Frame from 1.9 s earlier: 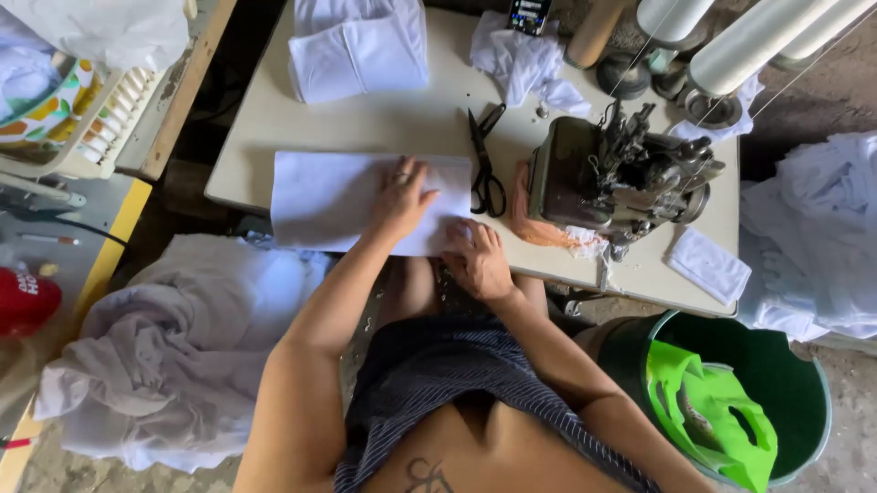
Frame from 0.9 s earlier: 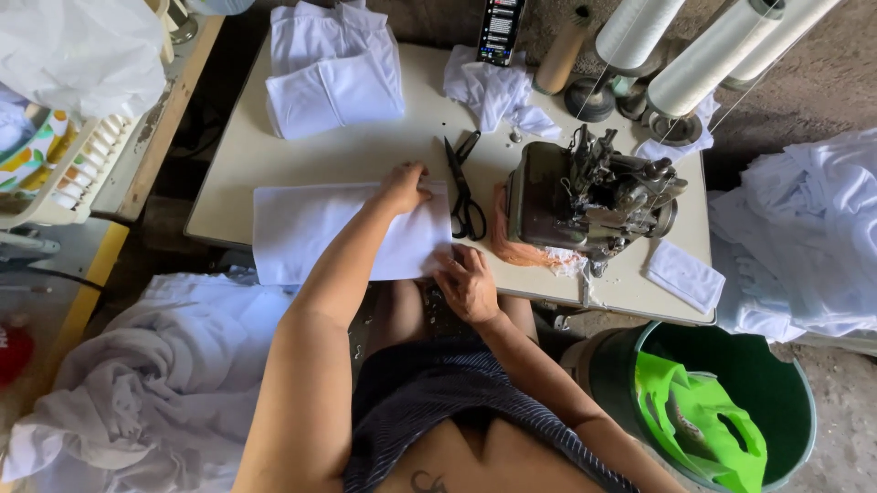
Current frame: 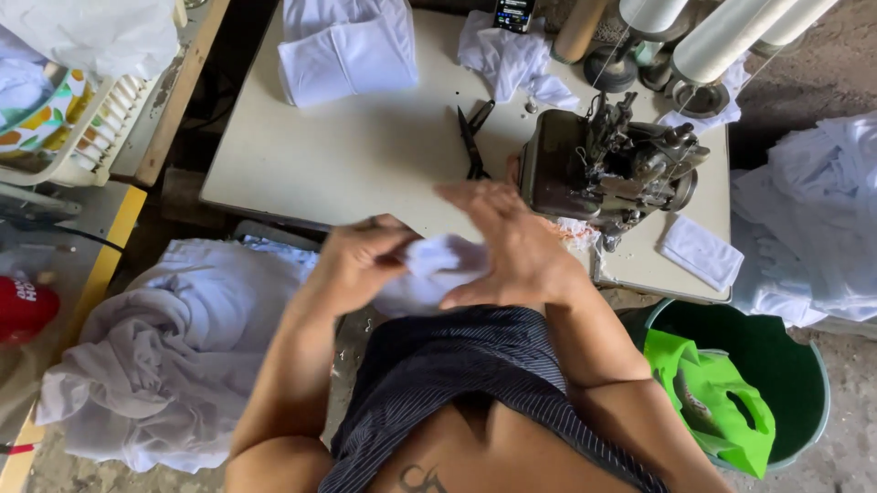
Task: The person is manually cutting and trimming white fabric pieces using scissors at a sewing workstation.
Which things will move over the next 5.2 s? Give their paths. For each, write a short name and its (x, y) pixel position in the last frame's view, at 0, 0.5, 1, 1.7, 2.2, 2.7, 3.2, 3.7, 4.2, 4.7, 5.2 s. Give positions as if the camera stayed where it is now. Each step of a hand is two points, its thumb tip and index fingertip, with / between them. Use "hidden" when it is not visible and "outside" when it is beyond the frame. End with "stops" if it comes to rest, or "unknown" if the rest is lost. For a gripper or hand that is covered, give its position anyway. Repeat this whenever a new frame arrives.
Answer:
folded white fabric piece: (432, 274) (443, 316) (435, 296) (367, 170) (352, 169) (364, 176) (366, 174) (376, 175) (395, 203) (400, 134) (384, 184)
left hand: (420, 262)/(428, 244) (425, 317)/(420, 289) (357, 313)/(360, 295) (370, 156)/(346, 121) (326, 225)/(318, 228) (321, 194)/(301, 188) (318, 146)/(305, 153) (350, 126)/(335, 97) (387, 131)/(383, 120) (307, 48)/(308, 39) (356, 169)/(348, 147)
right hand: (440, 314)/(440, 193) (441, 300)/(441, 286) (498, 273)/(499, 255) (447, 254)/(453, 229) (417, 232)/(429, 218) (419, 241)/(433, 222) (426, 234)/(432, 214) (428, 235)/(434, 214) (455, 255)/(464, 248) (482, 224)/(484, 222) (423, 268)/(428, 232)

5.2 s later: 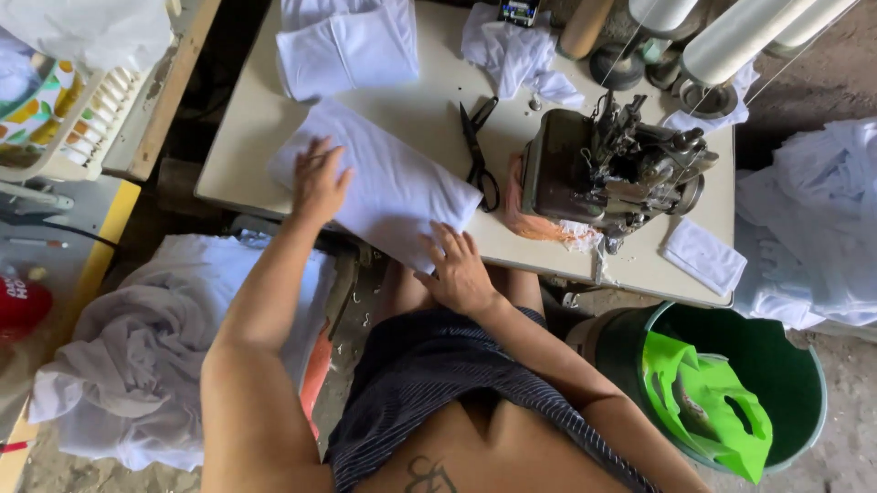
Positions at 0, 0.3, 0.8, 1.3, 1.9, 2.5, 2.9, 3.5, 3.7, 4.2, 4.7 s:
folded white fabric piece: (378, 185) (380, 187) (368, 182) (423, 202) (376, 161) (381, 165) (383, 169) (385, 174) stops
large black scissors: (477, 162) (477, 162) (477, 162) (477, 162) (477, 162) (467, 167) (484, 256) (518, 349) (523, 362) (483, 379) (497, 339)
left hand: (350, 168)/(342, 145) (389, 145)/(385, 123) (433, 202)/(443, 181) (362, 196)/(341, 181) (310, 108)/(244, 96) (424, 187)/(402, 152) (417, 187)/(390, 157) (372, 245)/(365, 247) (371, 245)/(365, 250) (386, 204)/(386, 207) (372, 250)/(367, 252)
right hand: (417, 272)/(423, 236) (425, 270)/(436, 239) (440, 259)/(464, 234) (432, 267)/(435, 230) (449, 168)/(472, 132) (463, 214)/(481, 189) (485, 262)/(480, 257) (523, 329)/(508, 343) (540, 335)/(512, 357) (501, 317)/(460, 348) (511, 297)/(466, 321)

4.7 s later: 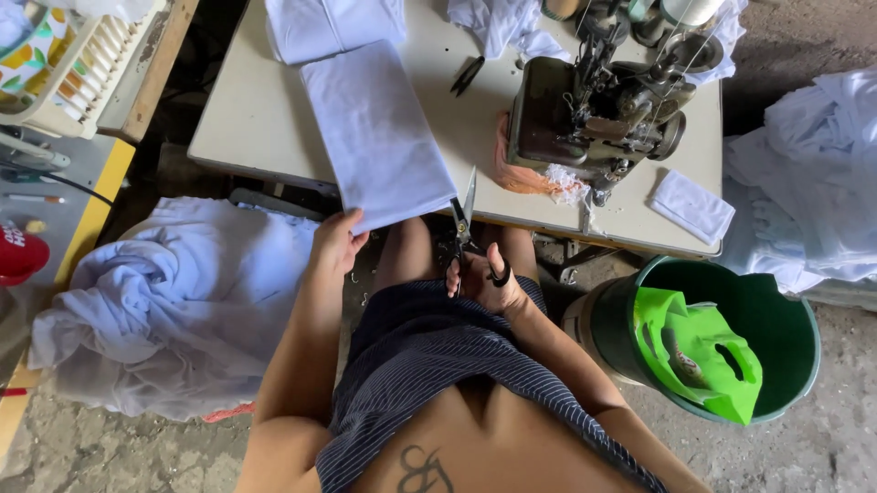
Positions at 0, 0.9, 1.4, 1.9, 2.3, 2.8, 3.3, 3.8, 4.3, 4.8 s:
folded white fabric piece: (377, 134) (374, 127) (374, 131) (382, 144) (387, 149) (392, 158) (396, 171) (400, 186) (402, 199) (403, 199)
large black scissors: (463, 233) (456, 198) (450, 175) (446, 186) (449, 191) (455, 185) (457, 177) (450, 152) (462, 163) (459, 142)
left hand: (361, 205)/(356, 209) (427, 221)/(426, 164) (422, 207)/(427, 173) (424, 223)/(432, 191) (425, 234)/(433, 225) (426, 243)/(433, 243) (427, 257)/(435, 257) (423, 273)/(434, 274) (426, 292)/(431, 292) (430, 290)/(435, 292)
right hand: (495, 241)/(453, 268) (476, 234)/(456, 261) (486, 216)/(447, 248) (478, 221)/(445, 252) (477, 230)/(452, 261) (475, 229)/(455, 258) (476, 225)/(450, 252) (484, 212)/(446, 239) (486, 217)/(452, 248) (487, 202)/(451, 233)

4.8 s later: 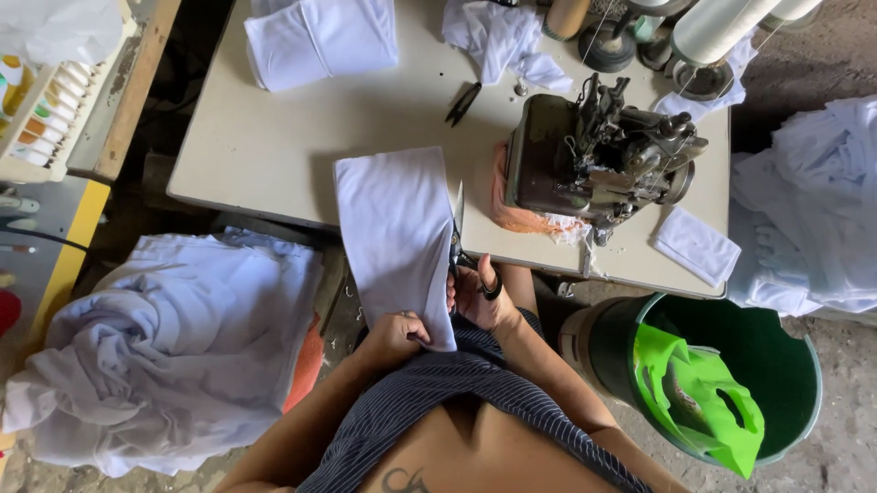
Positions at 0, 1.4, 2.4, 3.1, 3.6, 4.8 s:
folded white fabric piece: (396, 244) (398, 252) (399, 255) (359, 158) hidden (335, 154)
large black scissors: (456, 246) (449, 239) (448, 213) (463, 175) (462, 175) (461, 275)
left hand: (425, 341)/(431, 345) (432, 204)/(417, 174) (431, 209)/(416, 172) (385, 87)/(349, 70) unknown
right hand: (486, 252)/(448, 281) (455, 252)/(442, 277) (444, 215)/(451, 246) (463, 209)/(473, 205) (461, 215)/(471, 209) (493, 280)/(461, 309)

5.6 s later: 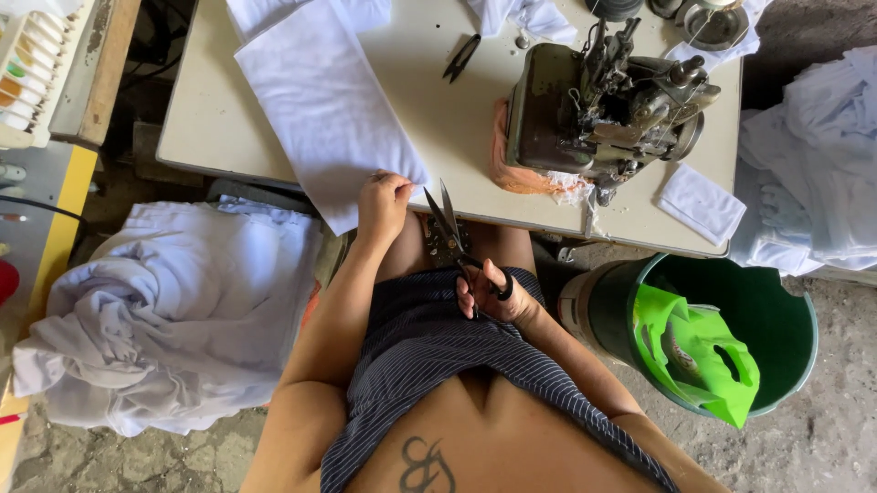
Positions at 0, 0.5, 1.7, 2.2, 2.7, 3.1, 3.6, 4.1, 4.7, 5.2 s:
folded white fabric piece: (329, 112) (330, 112) (327, 112) (325, 110) (323, 110) (321, 107) (315, 103) stops
large black scissors: (458, 246) (456, 240) (447, 220) (441, 213) (437, 202) (430, 182) (403, 137) (382, 104) (361, 62) (336, 27)
right hand: (489, 257)/(462, 286) (489, 252)/(460, 282) (480, 226)/(452, 260) (470, 216)/(447, 250) (462, 206)/(446, 244) (448, 181)/(436, 221) (420, 133)/(416, 174) (393, 98)/(397, 138) (375, 45)/(370, 98) (336, 19)/(351, 64)

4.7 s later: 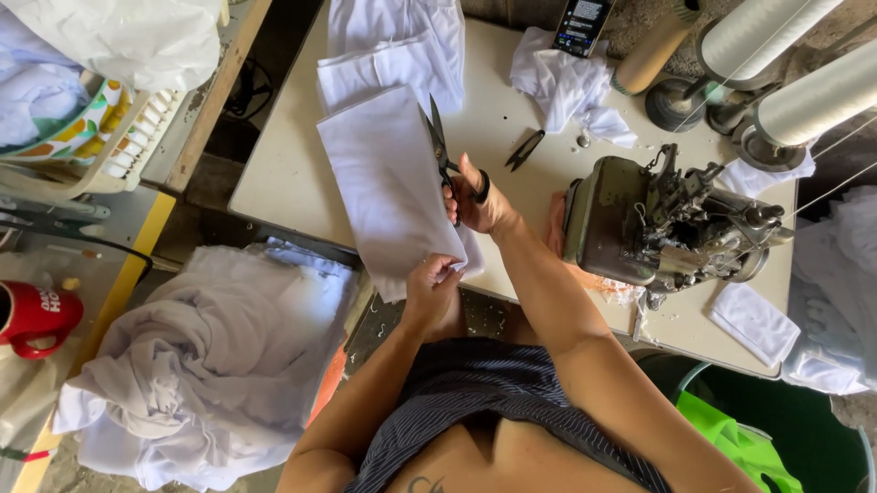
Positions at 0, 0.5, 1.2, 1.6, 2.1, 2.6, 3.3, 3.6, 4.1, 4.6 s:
large black scissors: (443, 162) (424, 128) (520, 325) (517, 339) (504, 313) (499, 305) (481, 271) (469, 241) (461, 211) (450, 178)
right hand: (460, 150)/(444, 192) (427, 124)/(431, 159) (537, 351)/(523, 374) (540, 358)/(523, 385) (523, 319)/(503, 352) (523, 312)/(502, 346) (497, 269)/(486, 302) (480, 242)/(475, 272) (484, 206)/(465, 245) (472, 173)/(452, 214)

